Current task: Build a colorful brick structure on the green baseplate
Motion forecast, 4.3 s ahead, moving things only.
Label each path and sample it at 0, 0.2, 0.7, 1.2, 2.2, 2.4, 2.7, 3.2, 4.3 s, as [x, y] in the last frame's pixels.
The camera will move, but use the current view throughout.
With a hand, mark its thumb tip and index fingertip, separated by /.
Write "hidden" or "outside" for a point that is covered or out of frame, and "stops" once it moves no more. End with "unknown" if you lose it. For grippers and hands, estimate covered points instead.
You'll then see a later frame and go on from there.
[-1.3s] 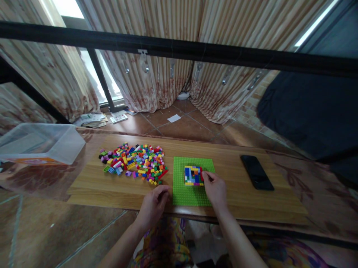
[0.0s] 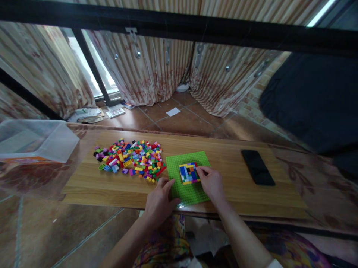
left hand: [176, 200]/[175, 181] [177, 202]/[175, 181] [173, 196]/[176, 180] [155, 193]/[159, 186] [168, 180]/[173, 180] [186, 173]/[192, 173] [196, 168]/[199, 167] [197, 168]/[197, 170] [185, 174]/[193, 165]
right hand: [197, 168]/[195, 169] [199, 168]/[195, 171] [218, 185]/[213, 182] [217, 187]/[214, 183] stops

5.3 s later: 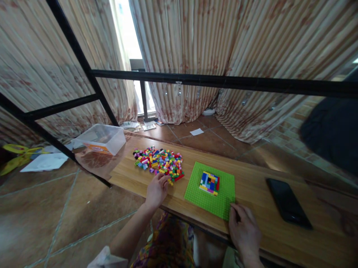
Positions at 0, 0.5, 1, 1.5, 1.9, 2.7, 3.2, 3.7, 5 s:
small yellow brick: hidden [168, 179] [189, 194] [203, 220] [200, 230] [213, 227] [217, 226] [224, 204] [212, 177]
small purple brick: hidden hidden [186, 197] [200, 220] [197, 230] [169, 177] hidden hidden hidden
left hand: [167, 182]/[171, 178] [168, 181]/[169, 178] [190, 199]/[188, 189] [205, 227]/[204, 212] [202, 239]/[202, 224] [169, 178]/[172, 177] [170, 175]/[174, 172] [188, 191]/[194, 187] [207, 187]/[211, 179]
right hand: [231, 209]/[231, 205] [231, 209]/[230, 205] [219, 208]/[216, 202] [203, 222]/[199, 218] [201, 230]/[197, 236] [216, 225]/[212, 224] [219, 227]/[218, 224] [226, 208]/[223, 205] [215, 180]/[213, 177]

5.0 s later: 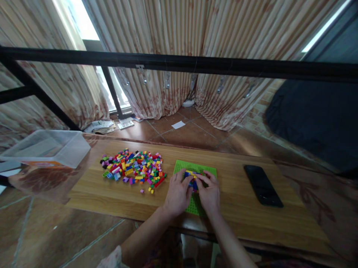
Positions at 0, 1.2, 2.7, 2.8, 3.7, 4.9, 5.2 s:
small pink brick: [142, 191] [142, 191] hidden [154, 192] hidden hidden hidden
small green brick: [149, 189] [149, 189] hidden hidden [152, 187] [189, 177] hidden
left hand: [190, 189]/[194, 178] [190, 190]/[193, 179] [149, 193]/[150, 195] [152, 192]/[153, 194] [148, 189]/[152, 185] [186, 181]/[191, 177] [189, 179]/[193, 175]
right hand: [198, 179]/[195, 176] [197, 174]/[197, 171] [226, 202]/[223, 198] [226, 202]/[224, 198] [225, 201]/[223, 198] stops

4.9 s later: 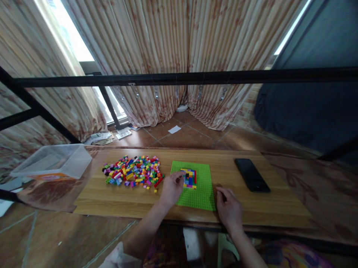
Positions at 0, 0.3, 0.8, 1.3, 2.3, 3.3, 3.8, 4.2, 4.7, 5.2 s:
left hand: [182, 178]/[186, 175] [184, 176]/[188, 173] [187, 174]/[191, 174] [186, 174]/[188, 171] [184, 172]/[187, 170] [152, 194]/[155, 191] [156, 193]/[158, 194] [156, 192]/[160, 193] [172, 181]/[175, 182] [187, 172]/[189, 174]

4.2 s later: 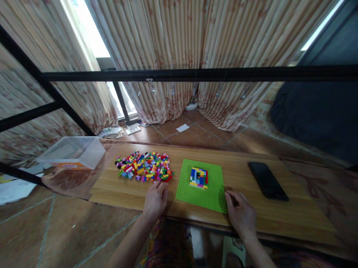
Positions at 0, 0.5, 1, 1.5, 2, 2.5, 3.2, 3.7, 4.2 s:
left hand: [166, 188]/[169, 189] [182, 179]/[186, 180] [198, 171]/[200, 173] [198, 171]/[199, 174] [195, 171]/[197, 169] [196, 172]/[193, 167] [179, 191]/[182, 183] [155, 188]/[158, 183] [159, 182]/[158, 176]
right hand: [227, 195]/[226, 193] [227, 195]/[226, 193] [228, 194]/[226, 193] [228, 194]/[226, 193] [228, 194]/[226, 193] [228, 194]/[226, 193] [221, 197]/[224, 194] [221, 200]/[221, 197] [222, 202]/[220, 201]

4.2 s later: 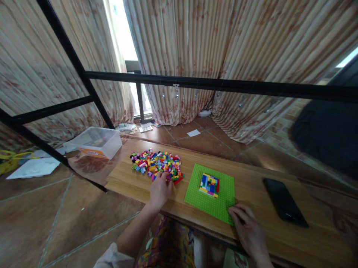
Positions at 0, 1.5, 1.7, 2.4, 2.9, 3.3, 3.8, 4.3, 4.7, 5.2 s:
magenta brick: [168, 181] [192, 182] [201, 181] [209, 178] [210, 180] stops
left hand: [169, 181]/[169, 176] [194, 184]/[192, 186] [202, 184]/[202, 186] [209, 179]/[210, 183] [210, 178]/[212, 181] [209, 179]/[211, 180] [208, 179]/[210, 179] [191, 182]/[194, 184] [169, 185]/[172, 184] [164, 181]/[166, 180]

